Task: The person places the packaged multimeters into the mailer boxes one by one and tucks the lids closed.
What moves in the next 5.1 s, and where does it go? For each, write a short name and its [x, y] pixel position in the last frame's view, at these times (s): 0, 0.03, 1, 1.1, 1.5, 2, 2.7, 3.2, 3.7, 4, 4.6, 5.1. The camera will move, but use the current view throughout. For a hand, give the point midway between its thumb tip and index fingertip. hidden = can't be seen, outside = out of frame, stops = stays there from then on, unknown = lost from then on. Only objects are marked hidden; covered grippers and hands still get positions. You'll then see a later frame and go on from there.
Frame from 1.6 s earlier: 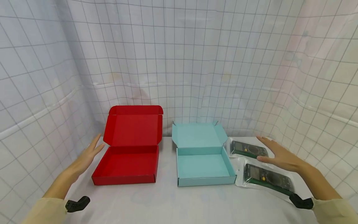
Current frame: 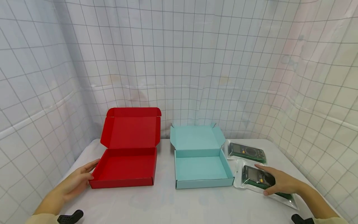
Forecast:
green multimeter in plastic pouch: [265, 181] [265, 181] [267, 180] [268, 178] [267, 169] [261, 159] [249, 155] [239, 153] [229, 151] [222, 150] [209, 151] [195, 150]
right hand: [253, 178] [253, 178] [255, 177] [257, 176] [256, 169] [250, 159] [238, 154] [228, 152] [217, 150] [212, 149] [198, 149] [185, 148]

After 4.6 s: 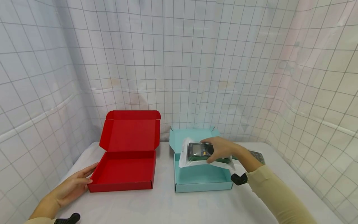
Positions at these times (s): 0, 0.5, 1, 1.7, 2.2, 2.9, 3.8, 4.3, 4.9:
green multimeter in plastic pouch: [208, 154] [194, 153] [179, 153] [160, 156] [146, 161] [135, 165] [124, 169] [127, 172] [127, 172]
right hand: [197, 152] [184, 151] [170, 150] [151, 156] [137, 159] [128, 162] [115, 167] [120, 170] [122, 168]

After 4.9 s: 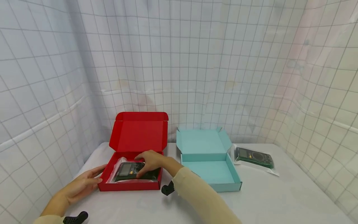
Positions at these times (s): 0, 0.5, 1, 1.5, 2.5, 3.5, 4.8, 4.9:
left hand: [102, 170] [99, 163] [99, 144] [101, 137] [111, 138] [108, 141] [103, 153] [103, 153]
right hand: [130, 167] [135, 159] [147, 145] [157, 133] [155, 133] [153, 138] [152, 150] [152, 151]

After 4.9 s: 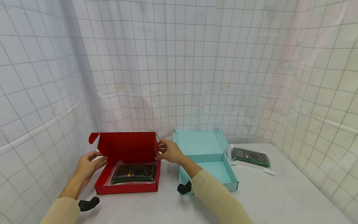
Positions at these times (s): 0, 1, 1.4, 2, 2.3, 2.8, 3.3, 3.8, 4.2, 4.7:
red cardboard mailer box: [128, 158] [127, 160] [127, 162] [126, 162] [126, 162] [126, 167] [126, 171] [126, 174] stops
left hand: [101, 155] [94, 156] [86, 152] [86, 153] [86, 156] [86, 163] [88, 170] [91, 174] [90, 174] [94, 176]
right hand: [149, 152] [151, 152] [152, 147] [149, 151] [149, 153] [148, 160] [148, 165] [148, 171] [148, 171] [146, 176]

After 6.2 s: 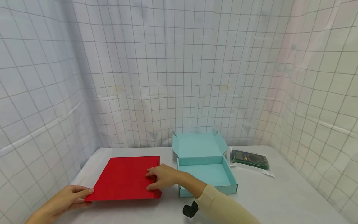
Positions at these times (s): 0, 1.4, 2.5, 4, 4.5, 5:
left hand: [87, 193] [88, 192] [87, 192] [110, 182] stops
right hand: [141, 182] [141, 183] [142, 184] [153, 193] [150, 197] [149, 195]

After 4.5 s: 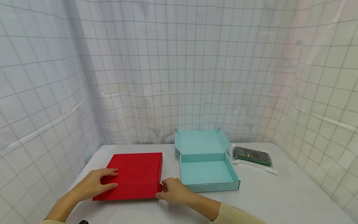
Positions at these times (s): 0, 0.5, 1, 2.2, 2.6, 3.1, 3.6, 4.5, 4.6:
left hand: [114, 179] [114, 179] [113, 178] [104, 183] stops
right hand: [152, 193] [152, 191] [151, 189] [146, 183] stops

